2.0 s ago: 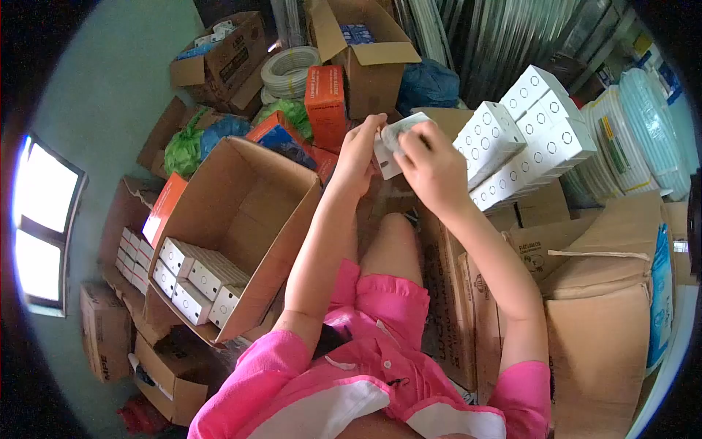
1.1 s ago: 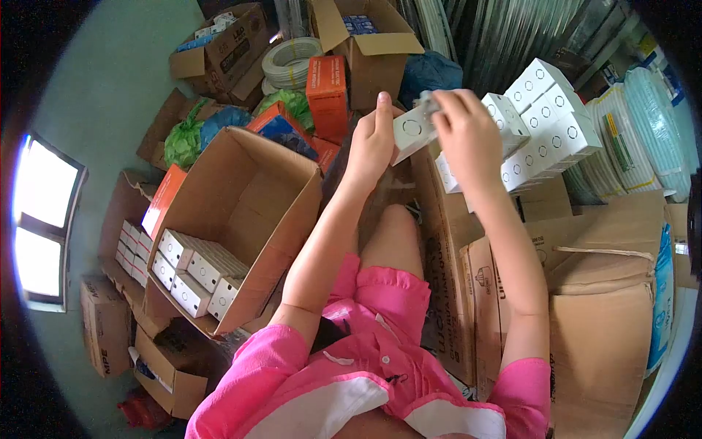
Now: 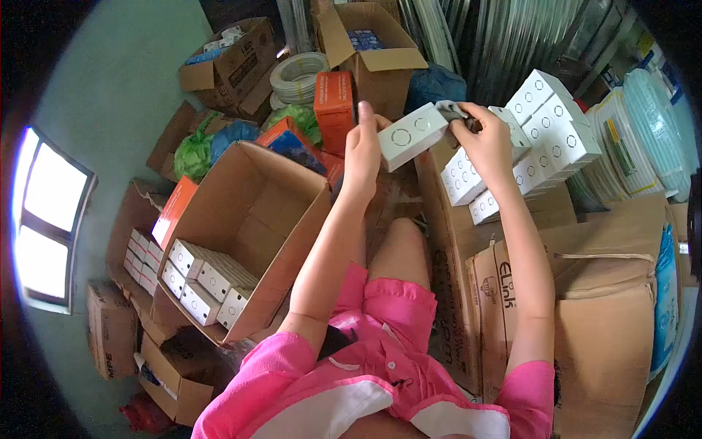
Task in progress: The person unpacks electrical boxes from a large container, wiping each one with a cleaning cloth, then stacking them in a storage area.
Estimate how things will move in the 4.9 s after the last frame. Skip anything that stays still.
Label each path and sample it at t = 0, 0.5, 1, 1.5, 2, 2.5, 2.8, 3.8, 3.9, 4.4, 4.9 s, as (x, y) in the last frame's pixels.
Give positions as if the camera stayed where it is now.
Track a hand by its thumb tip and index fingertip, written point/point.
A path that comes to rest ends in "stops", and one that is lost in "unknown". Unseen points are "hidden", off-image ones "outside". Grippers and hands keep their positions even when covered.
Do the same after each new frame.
white electrical box: (412, 135) (411, 147) (420, 131) (406, 130) (411, 139) (409, 138) (415, 162) (415, 163) (412, 161) (412, 162) (409, 154)
grey cleaning cloth: (453, 112) (421, 125) (416, 123) (411, 122) (412, 119) (409, 123) (399, 127) (410, 133) (405, 153) (417, 167) (418, 149)
left hand: (363, 103)/(397, 133) (404, 140)/(413, 137) (397, 129)/(400, 132) (375, 131)/(378, 134) (392, 125)/(394, 133) (369, 114)/(393, 117) (390, 120)/(407, 120) (384, 125)/(405, 129) (382, 126)/(405, 129) (380, 131)/(403, 136) (374, 126)/(398, 129)
right hand: (457, 120)/(458, 106) (431, 136)/(424, 120) (426, 134)/(425, 114) (423, 138)/(419, 120) (428, 130)/(425, 112) (418, 130)/(423, 109) (419, 139)/(408, 121) (441, 140)/(419, 126) (440, 157)/(415, 153) (447, 159)/(428, 156) (445, 152)/(428, 140)

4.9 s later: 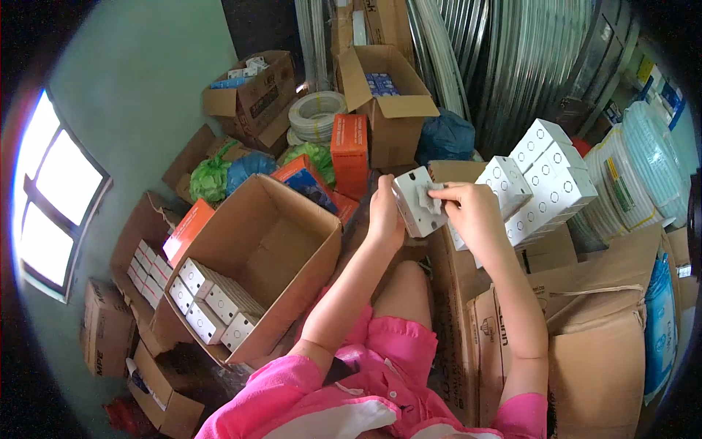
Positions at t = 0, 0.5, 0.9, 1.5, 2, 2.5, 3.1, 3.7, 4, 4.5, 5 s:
white electrical box: (419, 202) (422, 203) (399, 185) (388, 168) (405, 137) (508, 151) (520, 169) (521, 169) (514, 170) stops
grey cleaning cloth: (427, 199) (435, 174) (432, 194) (438, 170) (400, 211) (434, 236) (425, 240) (425, 244) (428, 239) (419, 235) (421, 237)
left hand: (389, 175)/(410, 179) (392, 171)/(410, 176) (364, 166)/(383, 161) (349, 166)/(370, 145) (357, 118)/(385, 107) (505, 120)/(479, 134) (517, 142)/(478, 149) (516, 138)/(489, 149) (449, 159)/(437, 155) (220, 277)/(201, 259) (202, 281)/(198, 268)
right hand: (451, 202)/(436, 190) (452, 187)/(442, 174) (451, 198)/(441, 189) (439, 188)/(446, 181) (417, 220)/(419, 216) (442, 236)/(438, 235) (434, 240)/(430, 238) (434, 242)/(430, 240) (426, 236)/(430, 229) (417, 226)/(422, 221) (424, 226)/(416, 218)

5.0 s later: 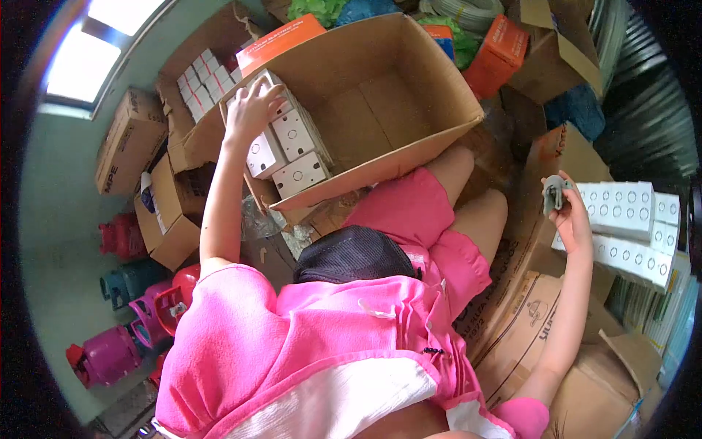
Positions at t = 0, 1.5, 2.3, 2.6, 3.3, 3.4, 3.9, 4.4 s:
white electrical box: (263, 90) (539, 174) (543, 154) (540, 154) (542, 160) (535, 156) stops
grey cleaning cloth: (554, 193) (563, 197) (548, 154) (546, 156) (567, 162) (557, 157) (543, 159) (542, 158)
left hand: (280, 102)/(281, 84) (527, 183)/(532, 162) (525, 165)/(530, 139) (522, 164)/(535, 140) (524, 169)/(539, 143) (521, 167)/(534, 141) (514, 167)/(524, 143) (512, 168)/(526, 145)
right hand: (565, 187)/(559, 172) (562, 209)/(566, 193) (547, 170)/(550, 150) (547, 173)/(547, 154) (562, 174)/(570, 157) (554, 172)/(561, 153) (542, 172)/(548, 152) (540, 172)/(548, 152)

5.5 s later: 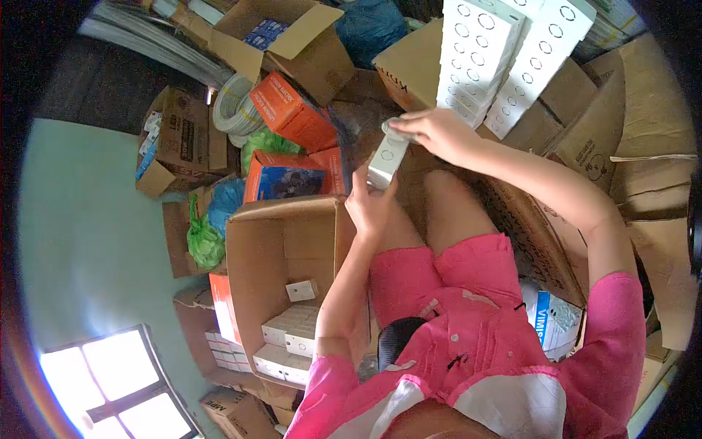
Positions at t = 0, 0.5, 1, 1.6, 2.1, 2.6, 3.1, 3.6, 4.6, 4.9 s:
white electrical box: (387, 157) (384, 158) (376, 150) (388, 120) (388, 126) (387, 139) (387, 132) (379, 141) (372, 152) (372, 151)
grey cleaning cloth: (395, 130) (390, 133) (374, 156) (391, 114) (399, 97) (396, 118) (392, 112) (386, 124) (393, 169) (386, 152)
left hand: (391, 176)/(365, 166) (390, 175)/(365, 165) (384, 171)/(357, 159) (399, 135)/(372, 121) (388, 154)/(382, 125) (388, 148)/(375, 128) (376, 137)/(368, 118) (334, 150)/(345, 153) (331, 150)/(338, 164) (332, 149)/(338, 167)
right hand: (412, 135)/(389, 124) (413, 138)/(388, 134) (398, 159)/(371, 154) (406, 118)/(387, 105) (396, 102)/(398, 90) (394, 125)/(393, 110) (391, 118)/(390, 110) (403, 135)/(387, 122) (409, 176)/(389, 165) (402, 160)/(383, 150)

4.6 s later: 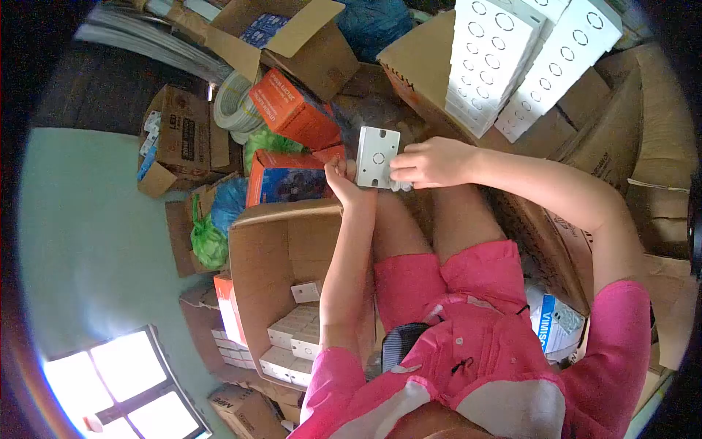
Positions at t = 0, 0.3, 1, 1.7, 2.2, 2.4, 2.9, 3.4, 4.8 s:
grey cleaning cloth: (399, 179) (393, 161) (387, 166) (384, 139) (389, 128) (386, 170) (388, 166) (387, 168) (392, 135)
right hand: (417, 186)/(396, 175) (409, 169)/(390, 159) (407, 171)/(388, 164) (405, 151)/(384, 138) (410, 141)/(388, 125) (406, 180)/(385, 172) (407, 171)/(388, 165) (408, 175)/(391, 169) (406, 144)/(395, 129)

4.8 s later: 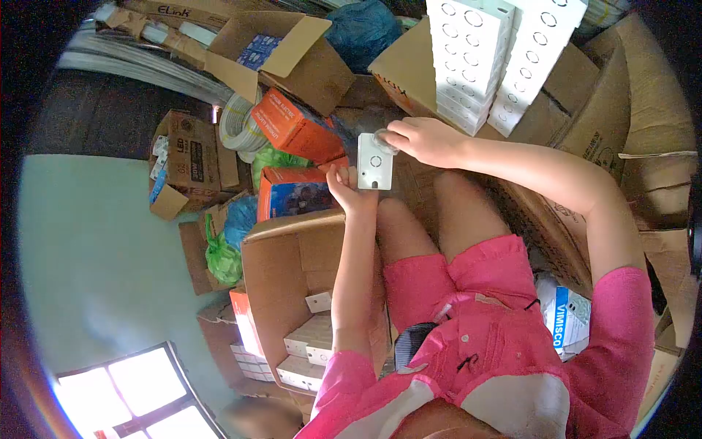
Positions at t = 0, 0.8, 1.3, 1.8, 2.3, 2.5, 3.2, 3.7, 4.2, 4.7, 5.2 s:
white electrical box: (375, 161) (380, 170) (382, 171) (386, 169) (377, 162) (383, 164) (379, 174) (390, 182) (389, 171) (388, 160) (382, 159)
grey cleaning cloth: (385, 142) (379, 158) (379, 161) (379, 175) (390, 200) (390, 199) (394, 157) (392, 160) (388, 147) (377, 146) (382, 161)
left hand: (334, 165)/(343, 184) (343, 155)/(359, 147) (344, 152)/(364, 143) (342, 155)/(369, 146) (333, 160)/(328, 145) (330, 163)/(329, 143) (323, 176)/(322, 150) (329, 164)/(333, 146) (371, 151)/(400, 147) (367, 148)/(384, 141) (363, 152)/(364, 132)
right hand: (399, 149)/(387, 136) (400, 164)/(385, 158) (401, 168)/(391, 160) (402, 181)/(397, 173) (406, 205)/(392, 193) (405, 206)/(388, 193) (393, 157)/(388, 143) (388, 153)/(387, 161) (388, 146)/(381, 133) (393, 152)/(376, 144) (392, 166)/(383, 158)

